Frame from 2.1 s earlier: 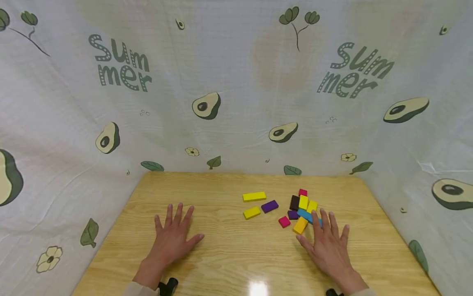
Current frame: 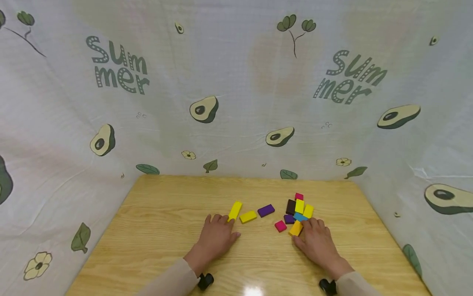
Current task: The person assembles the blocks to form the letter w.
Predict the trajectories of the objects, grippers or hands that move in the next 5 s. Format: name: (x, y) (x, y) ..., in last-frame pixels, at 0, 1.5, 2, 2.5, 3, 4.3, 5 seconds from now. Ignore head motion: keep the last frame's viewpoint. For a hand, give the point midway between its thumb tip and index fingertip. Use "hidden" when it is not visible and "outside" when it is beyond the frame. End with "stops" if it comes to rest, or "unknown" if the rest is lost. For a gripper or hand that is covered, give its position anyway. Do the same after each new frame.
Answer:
long yellow block: (235, 211) (225, 217) (212, 235) (217, 239) stops
orange block: (296, 229) (296, 229) (291, 227) (291, 228) (290, 228) (276, 216) (218, 211)
left hand: (237, 231) (228, 222) (215, 240) (219, 245) (220, 243) (218, 249) (219, 249)
right hand: (302, 234) (301, 235) (298, 233) (298, 233) (298, 233) (281, 222) (223, 215)

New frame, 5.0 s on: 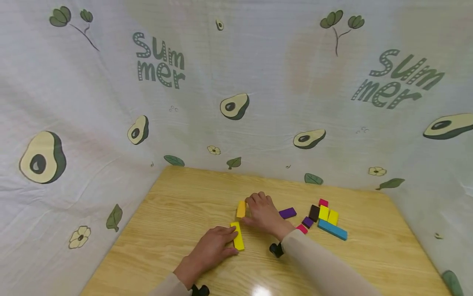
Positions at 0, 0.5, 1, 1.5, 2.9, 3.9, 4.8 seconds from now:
orange block: (241, 209) (233, 209) (232, 210) stops
left hand: (240, 246) (239, 246) (240, 246) (239, 245) (238, 232) stops
right hand: (245, 213) (236, 213) (235, 212) (234, 214) (247, 211) (278, 214) (293, 215)

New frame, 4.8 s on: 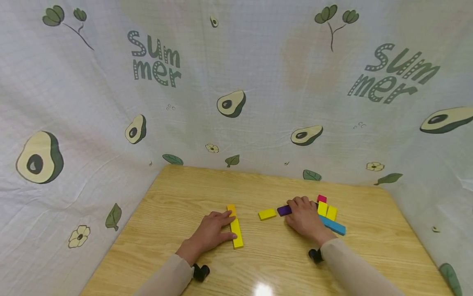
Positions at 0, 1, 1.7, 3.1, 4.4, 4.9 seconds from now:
pink square block: hidden (301, 226) (276, 237) (249, 251) stops
right hand: (291, 211) (306, 230) (282, 241) (252, 256) (252, 247) (269, 219)

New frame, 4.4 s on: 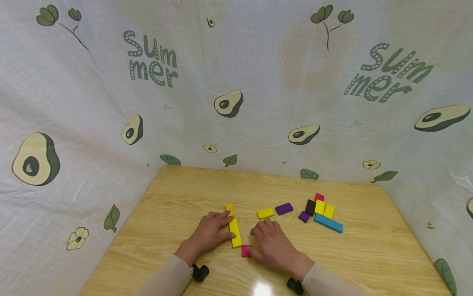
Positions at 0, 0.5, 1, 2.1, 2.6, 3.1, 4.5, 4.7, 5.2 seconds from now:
short yellow block: (265, 213) (265, 213) (263, 214) (266, 217) (263, 219) (262, 220) (258, 237) stops
right hand: (251, 245) (267, 218) (265, 217) (271, 222) (268, 224) (268, 225) (264, 242) stops

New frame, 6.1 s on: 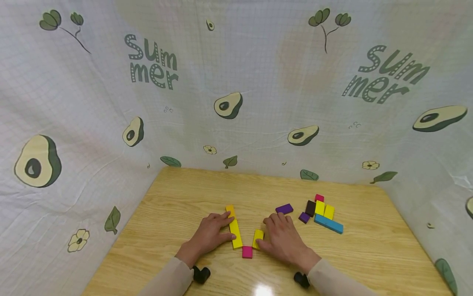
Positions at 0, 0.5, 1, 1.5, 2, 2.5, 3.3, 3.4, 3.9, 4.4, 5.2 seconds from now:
purple rectangular block: (284, 209) (284, 209) (281, 209) (282, 210) (282, 211) (282, 211) (268, 212) (267, 214) (265, 215) (263, 216) (261, 221)
right hand: (263, 235) (280, 213) (286, 212) (288, 213) (286, 213) (288, 213) (272, 216) (271, 217) (269, 218) (269, 219) (266, 224)

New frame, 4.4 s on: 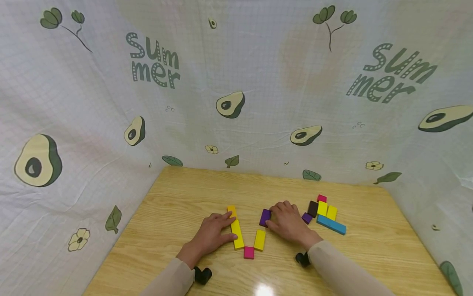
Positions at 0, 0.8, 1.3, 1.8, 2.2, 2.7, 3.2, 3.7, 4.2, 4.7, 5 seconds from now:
right hand: (270, 220) (268, 225) (268, 225) (267, 224) (268, 224) (271, 222) (285, 219) (300, 216) (319, 207) (324, 200) (322, 198)

